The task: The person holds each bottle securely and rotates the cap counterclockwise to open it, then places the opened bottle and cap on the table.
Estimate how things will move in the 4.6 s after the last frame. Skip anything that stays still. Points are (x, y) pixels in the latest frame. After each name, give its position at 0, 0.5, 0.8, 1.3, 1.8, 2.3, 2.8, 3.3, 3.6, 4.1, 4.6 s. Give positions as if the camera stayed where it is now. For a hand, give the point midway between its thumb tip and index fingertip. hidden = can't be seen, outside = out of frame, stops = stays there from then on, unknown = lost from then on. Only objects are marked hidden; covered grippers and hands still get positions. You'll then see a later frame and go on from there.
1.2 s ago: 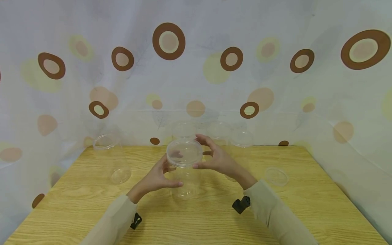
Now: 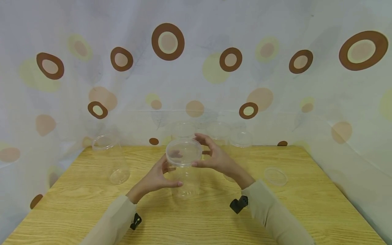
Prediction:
wide clear plastic jar: (184, 175) (185, 176) (185, 176) (184, 175) (184, 176) (184, 175) (184, 176) (183, 175) (183, 175) (172, 173) (157, 159)
wide clear plastic lid: (184, 152) (184, 152) (184, 153) (183, 151) (184, 152) (182, 151) (183, 152) (183, 150) (186, 147) (199, 141) (206, 151)
right hand: (197, 148) (196, 149) (196, 149) (196, 149) (196, 149) (196, 148) (194, 149) (195, 148) (197, 144) (209, 139) (213, 146)

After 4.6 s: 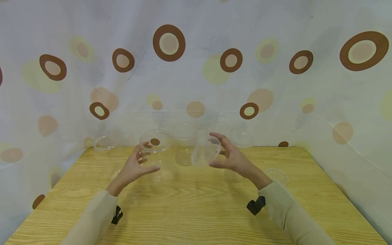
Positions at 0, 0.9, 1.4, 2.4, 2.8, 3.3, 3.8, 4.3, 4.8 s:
wide clear plastic jar: (158, 159) (150, 148) stops
wide clear plastic lid: (206, 151) (202, 172) (201, 177) (203, 182) stops
left hand: (161, 154) (154, 147) (154, 148) (152, 145) (151, 142) (152, 134) (171, 134) (200, 149) (223, 155)
right hand: (213, 147) (204, 168) (200, 173) (199, 178) (200, 171) (203, 152) (225, 130) (244, 130) (248, 137)

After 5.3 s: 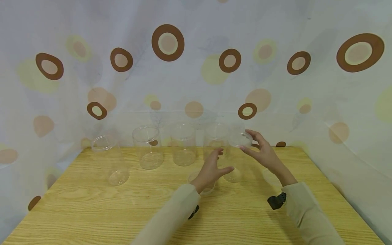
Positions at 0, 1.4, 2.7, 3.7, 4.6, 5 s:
narrow clear plastic jar: (236, 158) (231, 156) (208, 163) (199, 166) stops
small clear plastic lid: (240, 139) (237, 137) (210, 141) (201, 143) stops
left hand: (231, 156) (232, 156) (210, 159) (202, 162) stops
right hand: (246, 139) (243, 136) (217, 141) (207, 143) stops

